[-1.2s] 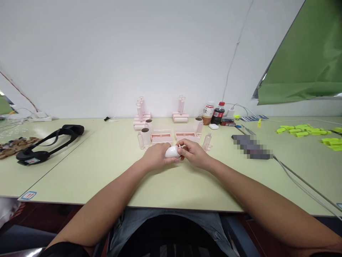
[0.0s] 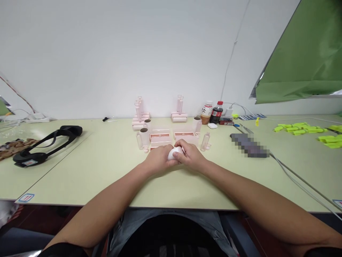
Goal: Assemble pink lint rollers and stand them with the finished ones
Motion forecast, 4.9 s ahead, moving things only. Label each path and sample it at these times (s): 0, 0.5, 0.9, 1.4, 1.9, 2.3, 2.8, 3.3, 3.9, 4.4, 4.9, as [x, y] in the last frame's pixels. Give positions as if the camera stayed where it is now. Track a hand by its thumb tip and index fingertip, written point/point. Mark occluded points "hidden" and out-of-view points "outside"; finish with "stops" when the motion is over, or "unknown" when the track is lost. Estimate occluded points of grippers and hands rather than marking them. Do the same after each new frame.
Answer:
pink lint roller head with white roll: [175, 153] [176, 155] [176, 155] [176, 155] [174, 151] [169, 147] [172, 152] [174, 155] [174, 155] [173, 153] [170, 144]
left hand: [181, 161]/[174, 155] [182, 162]/[175, 157] [184, 161]/[175, 157] [184, 161]/[176, 157] [181, 155]/[173, 153] [172, 141]/[171, 140] [175, 145]/[173, 138] [174, 145]/[175, 141] [174, 145]/[174, 142] [175, 146]/[172, 139] [173, 143]/[170, 139]
right hand: [172, 153]/[175, 149] [174, 153]/[181, 153] [175, 152]/[181, 154] [175, 152]/[181, 154] [175, 150]/[176, 142] [175, 147]/[176, 135] [175, 149]/[175, 150] [176, 150]/[175, 151] [176, 150]/[174, 150] [176, 149]/[176, 150] [202, 128]/[204, 123]

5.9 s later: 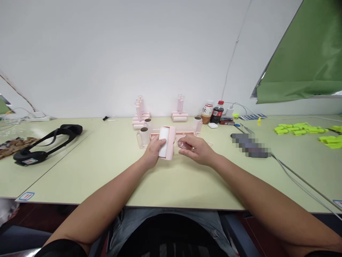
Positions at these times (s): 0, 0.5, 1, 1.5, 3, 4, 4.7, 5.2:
pink lint roller head with white roll: [167, 143] [167, 144] [167, 145] [167, 146] [167, 148] [168, 148] [164, 140] [156, 137]
translucent pink handle: [183, 145] [180, 145] [179, 146] [178, 146] [178, 148] [184, 146] [184, 138] [177, 133]
right hand: [179, 151]/[179, 147] [182, 148]/[174, 143] [180, 149]/[175, 144] [180, 151]/[174, 145] [178, 152]/[174, 148] [184, 142]/[180, 137] [192, 129]/[194, 139] [206, 147]/[210, 146]

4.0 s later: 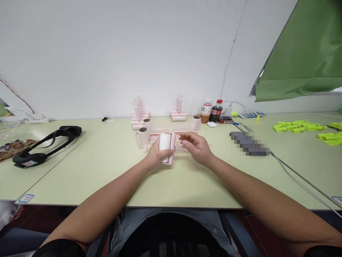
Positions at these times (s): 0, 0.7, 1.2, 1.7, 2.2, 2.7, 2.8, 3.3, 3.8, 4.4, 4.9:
pink lint roller head with white roll: [167, 148] [163, 140] [155, 137] [157, 139] [158, 140] [159, 140] [159, 140] [160, 142] [162, 144] [162, 144] [164, 136]
translucent pink handle: [182, 146] [183, 137] [176, 132] [179, 135] [179, 137] [180, 139] [180, 139] [182, 140] [183, 141] [183, 140] [180, 139]
pink handle cap with loop: [209, 144] [206, 144] [205, 144] [197, 135] [193, 136] [196, 138] [197, 138] [198, 139] [200, 139] [198, 138] [188, 140]
left hand: [173, 150]/[171, 143] [169, 143]/[166, 135] [161, 138]/[158, 134] [163, 140]/[160, 133] [164, 141]/[162, 134] [165, 141]/[164, 134] [166, 142]/[166, 134] [168, 144]/[169, 137] [170, 145]/[168, 138] [171, 146]/[167, 138] [163, 141]/[172, 135]
right hand: [183, 141]/[179, 137] [190, 129]/[192, 138] [205, 146]/[209, 145] [196, 125]/[197, 133] [194, 127]/[191, 134] [197, 124]/[185, 134] [197, 124]/[185, 133] [194, 131]/[193, 137] [198, 126]/[200, 140] [197, 125]/[198, 136] [185, 132]/[188, 141]

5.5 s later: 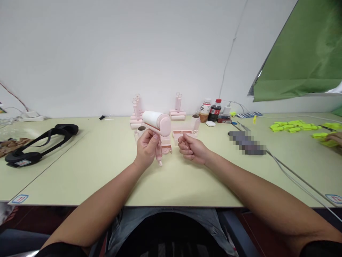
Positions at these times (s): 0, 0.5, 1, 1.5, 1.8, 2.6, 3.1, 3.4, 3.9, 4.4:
pink lint roller head with white roll: [157, 123] [164, 127] [174, 132] [182, 140] [179, 141] [177, 139] [178, 142] [178, 142] stops
translucent pink handle: [159, 151] [159, 154] [165, 145] [168, 151] [166, 150] [166, 148] [168, 149] [167, 150] stops
translucent pink roller cover: [182, 141] [182, 141] [187, 137] [192, 132] [193, 127] [187, 132] [185, 134] [184, 137] [182, 139] [179, 141]
left hand: [159, 134]/[158, 139] [165, 137]/[161, 141] [173, 144]/[167, 144] [177, 152]/[172, 151] [175, 151]/[170, 149] [173, 149]/[168, 149] [174, 150]/[167, 150] stops
right hand: [182, 133]/[181, 141] [194, 123]/[194, 135] [185, 141]/[180, 134] [187, 137]/[186, 129] [196, 128]/[193, 120] [187, 132]/[185, 126] [186, 134]/[184, 127] [184, 135]/[182, 128] [183, 135]/[180, 130] [180, 140]/[177, 131]

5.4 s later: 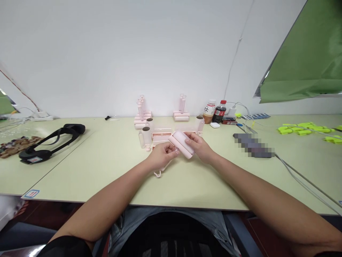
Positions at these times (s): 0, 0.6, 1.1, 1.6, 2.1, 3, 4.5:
pink lint roller head with white roll: [182, 145] [187, 139] [187, 129] [162, 110] [157, 114] stops
translucent pink handle: [168, 162] [176, 141] [175, 122] [161, 98] [157, 106] stops
pink handle cap with loop: [158, 173] [165, 144] [167, 119] [159, 85] [157, 97] stops
translucent pink roller cover: [184, 143] [189, 138] [188, 130] [162, 112] [157, 116] stops
left hand: [180, 152]/[175, 154] [176, 146]/[170, 133] [176, 123]/[172, 120] [163, 91]/[159, 91] [159, 102]/[156, 102] [140, 123]/[142, 119] [149, 126]/[145, 120]
right hand: [184, 139]/[181, 135] [190, 134]/[188, 134] [199, 125]/[188, 128] [189, 134]/[185, 135] [183, 142]/[179, 142] [181, 146]/[178, 146] [179, 144]/[179, 142]

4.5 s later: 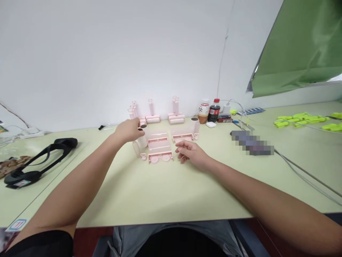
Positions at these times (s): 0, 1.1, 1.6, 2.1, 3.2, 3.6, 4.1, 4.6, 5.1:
white adhesive roll with cardboard core: [142, 139] [189, 143] [186, 148] [182, 158] [183, 162] stops
round pink end cap: [166, 157] hidden [172, 166] [171, 148] [176, 151] [176, 150] stops
left hand: [143, 132]/[139, 127] [172, 167]/[165, 171] [171, 166]/[169, 167] [172, 149]/[170, 139] [174, 153]/[172, 151] [174, 152]/[172, 150] [175, 154]/[174, 151] [171, 154]/[170, 141] [166, 161]/[175, 146]
right hand: [177, 148]/[176, 146] [183, 141]/[188, 129] [180, 148]/[182, 135] [175, 163]/[176, 154] [173, 165]/[172, 157] [172, 165]/[172, 157] [173, 164]/[173, 157] [173, 161]/[174, 155] [173, 161]/[175, 155]

